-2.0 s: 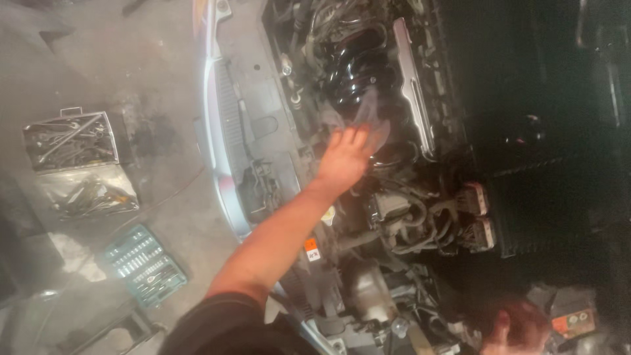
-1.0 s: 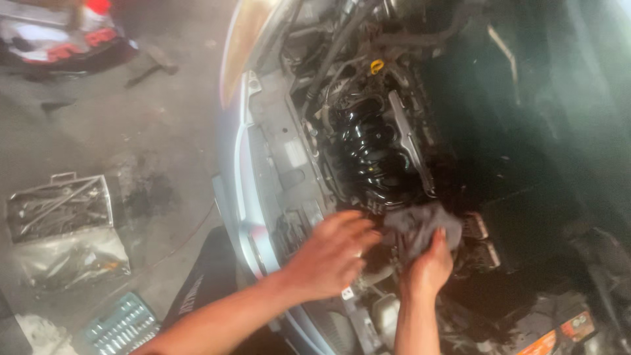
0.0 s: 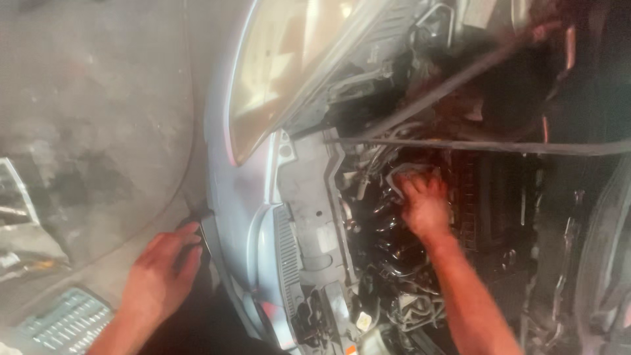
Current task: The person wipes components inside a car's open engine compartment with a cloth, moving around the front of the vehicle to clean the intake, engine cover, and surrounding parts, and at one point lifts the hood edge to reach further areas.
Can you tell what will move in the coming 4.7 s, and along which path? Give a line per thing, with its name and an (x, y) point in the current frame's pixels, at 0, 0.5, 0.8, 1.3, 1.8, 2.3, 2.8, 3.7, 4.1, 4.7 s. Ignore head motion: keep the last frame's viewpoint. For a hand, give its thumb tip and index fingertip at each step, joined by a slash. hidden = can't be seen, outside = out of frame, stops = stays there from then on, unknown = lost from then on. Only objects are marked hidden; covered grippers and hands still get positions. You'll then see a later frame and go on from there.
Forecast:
grey cloth rag: (406, 177) (419, 173) (416, 182) (396, 171) (383, 207) (389, 138) (427, 130) (424, 131) (432, 170) (511, 99)
left hand: (198, 252)/(195, 228) (179, 262)/(174, 238) (192, 256)/(189, 234) (197, 252)/(194, 235) (249, 245)/(252, 226) (407, 144)/(411, 121) (428, 150)/(440, 126) (425, 151)/(433, 128) (426, 177)/(439, 169) (508, 99)/(516, 92)
right hand: (407, 209)/(398, 177) (396, 206)/(397, 166) (419, 207)/(415, 178) (398, 182)/(386, 162) (392, 226)/(387, 206) (391, 298)/(406, 288) (405, 220)/(422, 209) (398, 221)/(415, 209) (397, 221)/(415, 208) (397, 227)/(413, 213)

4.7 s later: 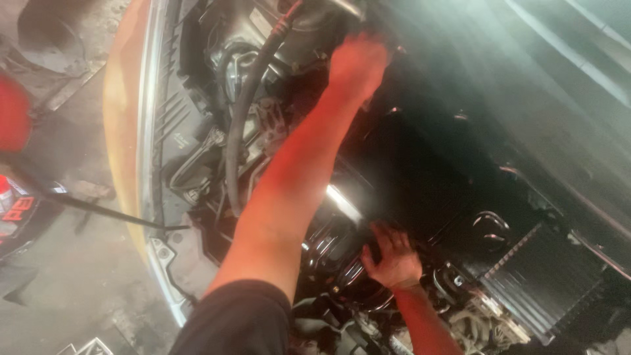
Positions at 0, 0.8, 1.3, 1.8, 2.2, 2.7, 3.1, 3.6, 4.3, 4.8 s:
grey cloth rag: (373, 59) (361, 83) (316, 130) (314, 131) (332, 112) (273, 159) (282, 161) (283, 156) (270, 148) (266, 152)
left hand: (368, 63)/(374, 51) (371, 85)/(363, 70) (306, 144)/(306, 131) (315, 140)/(317, 130) (317, 131)/(316, 107) (258, 144)/(274, 137) (287, 161)/(292, 153) (289, 153)/(283, 131) (329, 143)/(319, 136) (336, 128)/(318, 127)
right hand: (367, 246)/(374, 223) (368, 243)/(376, 221) (369, 245)/(378, 222) (363, 136)/(361, 124) (373, 109)/(338, 110) (309, 110)/(304, 113) (339, 83)/(341, 90) (349, 49)/(343, 78) (328, 79)/(333, 70) (331, 59)/(333, 58)

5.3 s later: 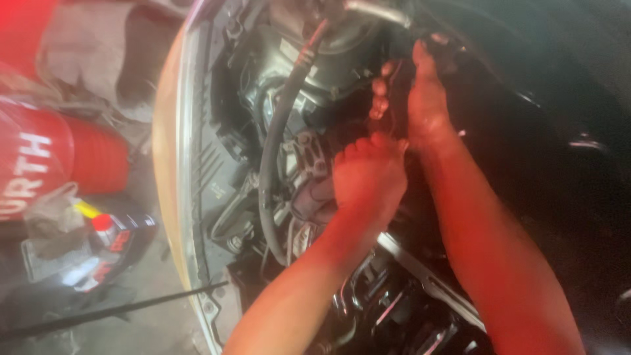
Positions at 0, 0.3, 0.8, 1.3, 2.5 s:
grey cloth rag: (317, 197) (269, 230) (382, 133) (420, 76) outside
left hand: (398, 151)/(381, 158) (251, 186)/(257, 182) (347, 102)/(351, 88) (415, 37)/(414, 9) outside
right hand: (421, 46)/(391, 72) (401, 80)/(386, 95) (322, 177)/(326, 154) (303, 175)/(301, 155) outside

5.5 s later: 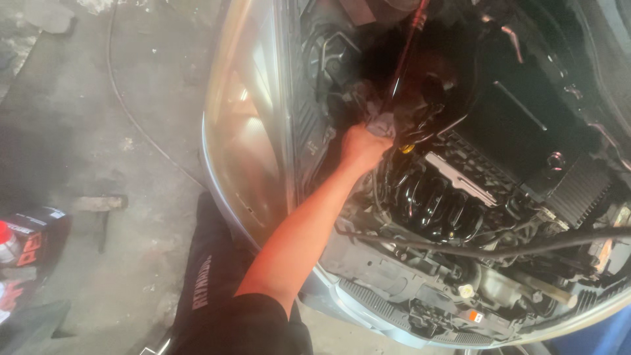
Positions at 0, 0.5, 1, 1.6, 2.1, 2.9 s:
grey cloth rag: (381, 126) (363, 166) (370, 83) (342, 112) (322, 138) (329, 151)
left hand: (391, 139)/(376, 132) (374, 177)/(372, 164) (387, 82)/(389, 73) (350, 119)/(351, 109) (310, 151)/(333, 117) (312, 175)/(328, 179)

